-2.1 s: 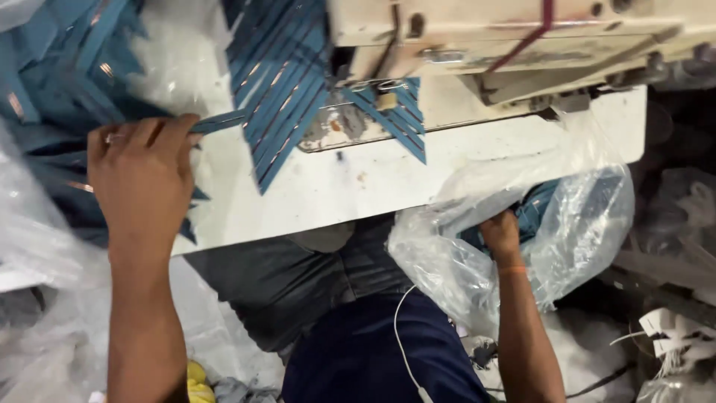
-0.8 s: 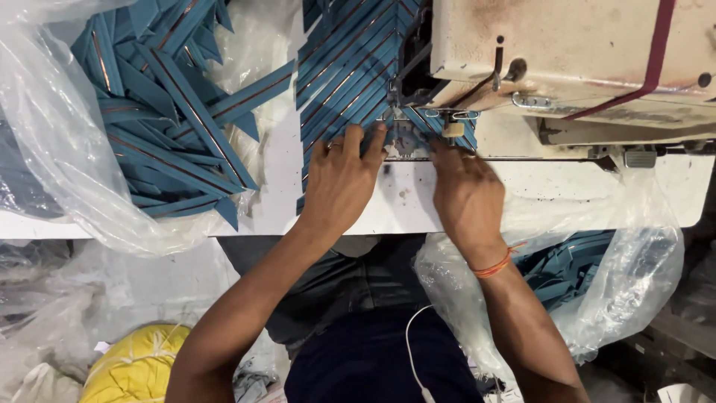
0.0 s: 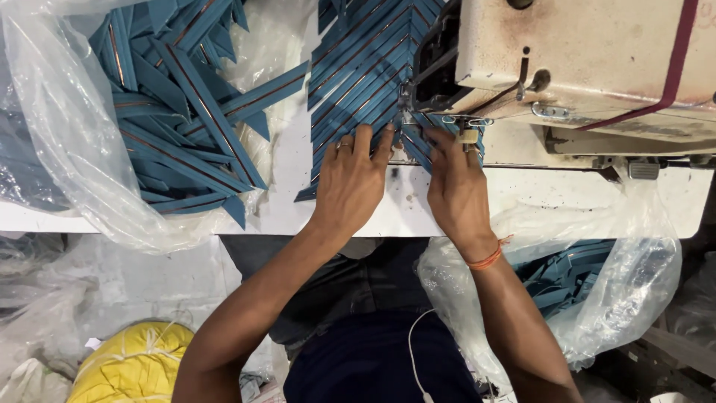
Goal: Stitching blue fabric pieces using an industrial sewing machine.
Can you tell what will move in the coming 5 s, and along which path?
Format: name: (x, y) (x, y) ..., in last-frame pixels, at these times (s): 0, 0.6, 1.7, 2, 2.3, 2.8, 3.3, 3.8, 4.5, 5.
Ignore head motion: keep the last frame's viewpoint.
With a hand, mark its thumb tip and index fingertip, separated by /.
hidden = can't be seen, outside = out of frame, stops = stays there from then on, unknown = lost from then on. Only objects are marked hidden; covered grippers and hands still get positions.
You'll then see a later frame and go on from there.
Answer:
clear plastic bag of blue strips: (554, 278) (554, 278) (554, 278) (554, 278) (581, 296) (560, 292) (554, 290) (569, 298) (592, 306) (584, 301)
chevron chain of stitched blue strips: (369, 73) (369, 72) (376, 65) (389, 77) stops
left hand: (386, 156)/(387, 128) (388, 150)/(387, 123) (386, 134)/(395, 104) (411, 171)/(417, 138) (511, 282)/(513, 256) (520, 264)/(485, 235) (482, 238)/(488, 242) (519, 266)/(497, 230) (511, 304)/(531, 287) (502, 315)/(522, 304)
right hand: (438, 156)/(432, 130) (413, 153)/(413, 125) (418, 134)/(420, 129) (475, 188)/(486, 172) (586, 290)/(663, 312) (584, 354)/(575, 332) (560, 347)/(548, 332) (556, 349)/(555, 341) (549, 337)/(580, 333) (562, 368)/(572, 363)

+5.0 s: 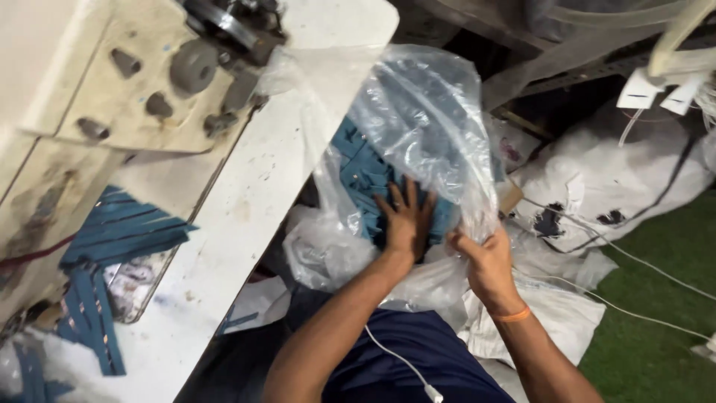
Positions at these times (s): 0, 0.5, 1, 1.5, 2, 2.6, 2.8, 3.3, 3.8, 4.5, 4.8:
clear plastic bag of blue strips: (397, 179) (391, 188) (390, 185) (387, 191) (392, 193) (391, 221) (403, 242) (394, 254) (405, 218) (379, 220) (375, 240)
bunch of blue fabric strips: hidden hidden (400, 190) (395, 194) (384, 191) (395, 180) (396, 164) (377, 144) (305, 179) (258, 180) (243, 199)
left hand: (423, 218)/(425, 190) (405, 227)/(420, 177) (415, 237)/(425, 179) (385, 229)/(380, 158) (372, 244)/(344, 167) (372, 253)/(348, 161) (377, 226)/(358, 125) (356, 208)/(349, 84) (283, 212)/(325, 129) (278, 222)/(279, 164) (272, 246)/(248, 204)
right hand: (457, 238)/(460, 222) (469, 228)/(471, 209) (458, 223)/(464, 214) (485, 209)/(487, 191) (484, 183)/(488, 153) (464, 172)/(466, 161) (467, 177)/(469, 166) (460, 171)/(464, 177) (467, 181)/(462, 161) (430, 206)/(437, 163) (311, 264)/(304, 246)

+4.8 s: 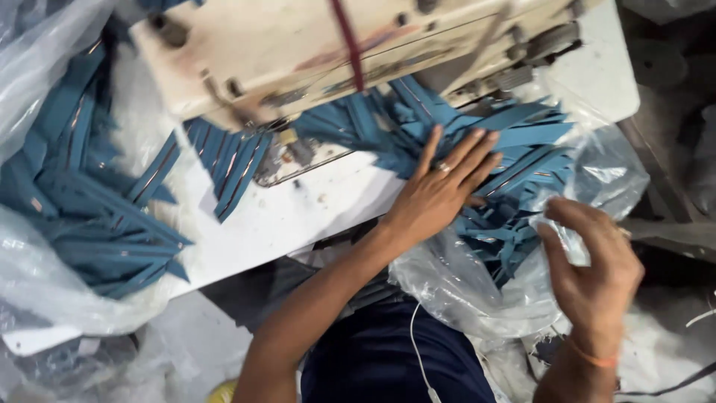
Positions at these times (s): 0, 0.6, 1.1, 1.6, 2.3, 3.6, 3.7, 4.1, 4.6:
bunch of blue fabric strips: (475, 146) (422, 177) stops
chevron chain of stitched blue strips: (246, 151) (246, 151) (246, 151) (246, 151) (246, 151) (156, 144) (147, 143) (62, 176) (62, 176)
blue fabric strip: (154, 171) (154, 171) (190, 168) (221, 177) (246, 214) (258, 204) (256, 202) hidden hidden
blue fabric strip: hidden hidden hidden (205, 269) (235, 178) (237, 169) (239, 168) (231, 187) (231, 187)
blue fabric strip: hidden hidden hidden hidden (116, 275) (116, 275) (116, 275) (116, 275) (147, 290)
left hand: (470, 193)/(501, 152) (296, 260)/(294, 243) (136, 199)/(110, 183) (145, 203)/(140, 188) (232, 196)/(223, 175) (237, 187)/(228, 158) (238, 183)/(226, 154) (217, 184)/(197, 162) (208, 314)/(212, 289)
right hand: (538, 226)/(557, 210) (334, 124)/(334, 120) (340, 106)/(350, 85) (254, 261)/(227, 259) (257, 193)/(244, 170) (251, 174)/(247, 163) (251, 173)/(249, 161) (269, 170)/(266, 170) (313, 178)/(292, 176)

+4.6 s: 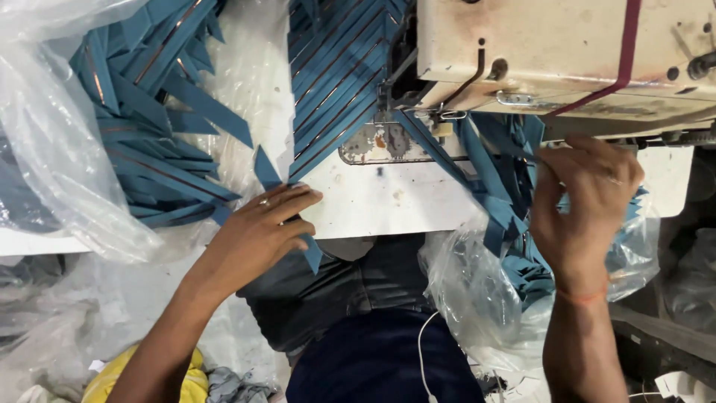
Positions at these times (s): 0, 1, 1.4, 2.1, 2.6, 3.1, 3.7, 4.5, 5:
chevron chain of stitched blue strips: (347, 73) (365, 73) (365, 75) (357, 68) (355, 65) (346, 74) (346, 74) (344, 69) (349, 68)
blue fabric strip: (285, 207) (330, 184) (338, 183) (332, 174) (330, 167) hidden hidden hidden hidden
blue fabric strip: (210, 107) (210, 107) (210, 107) (210, 107) (210, 107) (211, 110) (298, 137) (323, 179) (323, 173)
blue fabric strip: (537, 157) (421, 141) (421, 139) (420, 130) (423, 127) (427, 137) hidden hidden hidden
blue fabric strip: hidden hidden hidden hidden hidden hidden (410, 148) (411, 138) (416, 130)
left hand: (303, 252)/(315, 228) (368, 163)/(381, 121) (386, 153)/(381, 116) (375, 147)/(375, 103) (375, 134)/(373, 89) (210, 147)/(218, 114) (330, 151)/(342, 131) (377, 149)/(371, 118) (368, 142)/(370, 103)
right hand: (549, 165)/(539, 155) (423, 155)/(421, 135) (418, 148)/(419, 129) (416, 141)/(413, 121) (414, 123)/(412, 114) (464, 122)/(472, 110) (429, 173)/(418, 152) (405, 156)/(404, 132) (413, 145)/(402, 121)

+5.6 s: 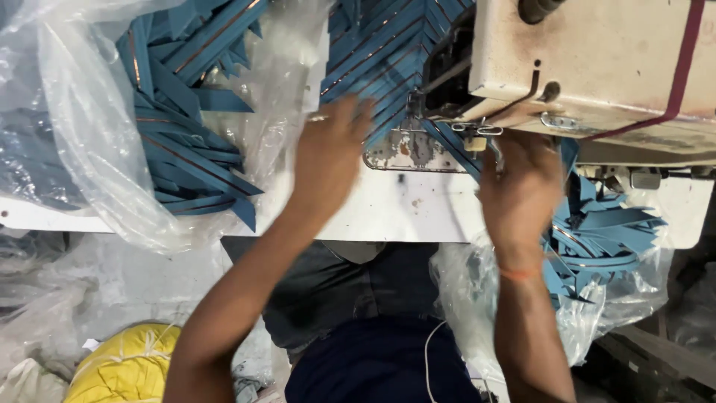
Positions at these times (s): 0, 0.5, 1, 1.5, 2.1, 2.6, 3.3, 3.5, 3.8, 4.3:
chevron chain of stitched blue strips: (380, 65) (380, 65) (380, 65) (379, 73) (375, 69) (391, 83) (391, 83) (387, 80) stops
blue fabric strip: (220, 101) (268, 110) (341, 175) (341, 173) (340, 166) hidden hidden hidden hidden hidden
blue fabric strip: (215, 39) (215, 39) (215, 39) (215, 39) (215, 39) (278, 37) (344, 186) (345, 183) (352, 180) (355, 174)
blue fabric strip: hidden (521, 142) (437, 155) (435, 147) (441, 141) (473, 163) hidden hidden hidden hidden
blue fabric strip: hidden hidden hidden hidden hidden (532, 212) (445, 156) (442, 153) (445, 153) (452, 149)
left hand: (350, 136)/(364, 101) (296, 121)/(303, 108) (407, 155)/(400, 127) (390, 150)/(399, 119) (397, 134)/(398, 107) (297, 61)/(282, 25) (393, 160)/(405, 132) (406, 157)/(406, 131) (400, 155)/(407, 125) (406, 142)/(409, 114)
right hand: (488, 152)/(498, 141) (532, 153)/(529, 144) (433, 170)/(433, 145) (430, 159)/(429, 139) (429, 142)/(427, 127) (526, 224)/(550, 204) (429, 151)/(441, 138) (430, 169)/(434, 141) (432, 163)/(433, 139) (436, 151)/(434, 132)

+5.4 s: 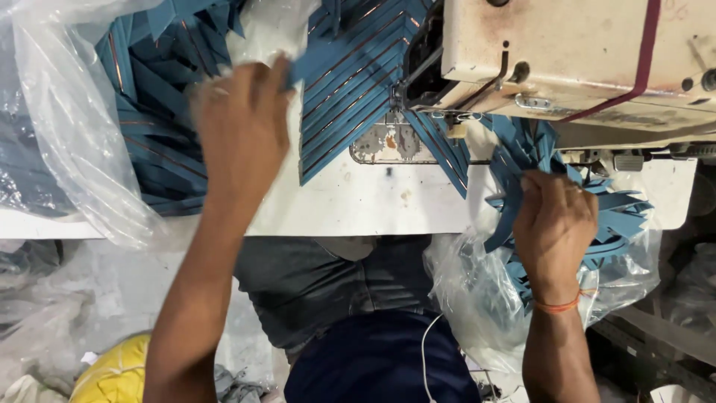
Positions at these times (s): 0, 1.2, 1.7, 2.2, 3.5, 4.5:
chevron chain of stitched blue strips: (358, 78) (360, 68) (363, 71) (362, 84) (361, 80) (370, 67)
blue fabric strip: (285, 73) (330, 160) (328, 162) hidden hidden hidden
blue fabric strip: hidden hidden hidden hidden (330, 186) (336, 161)
blue fabric strip: (509, 207) (420, 137) (431, 144) (448, 161) hidden hidden
blue fabric strip: hidden hidden hidden (510, 186) (420, 149) (434, 132)
left hand: (289, 98)/(286, 57) (369, 148)/(382, 111) (371, 138)/(383, 100) unknown
right hand: (525, 184)/(524, 181) (417, 149)/(412, 127) (417, 137)/(419, 128) (508, 196)/(517, 186) (410, 160)/(413, 137) (418, 131)/(424, 126)

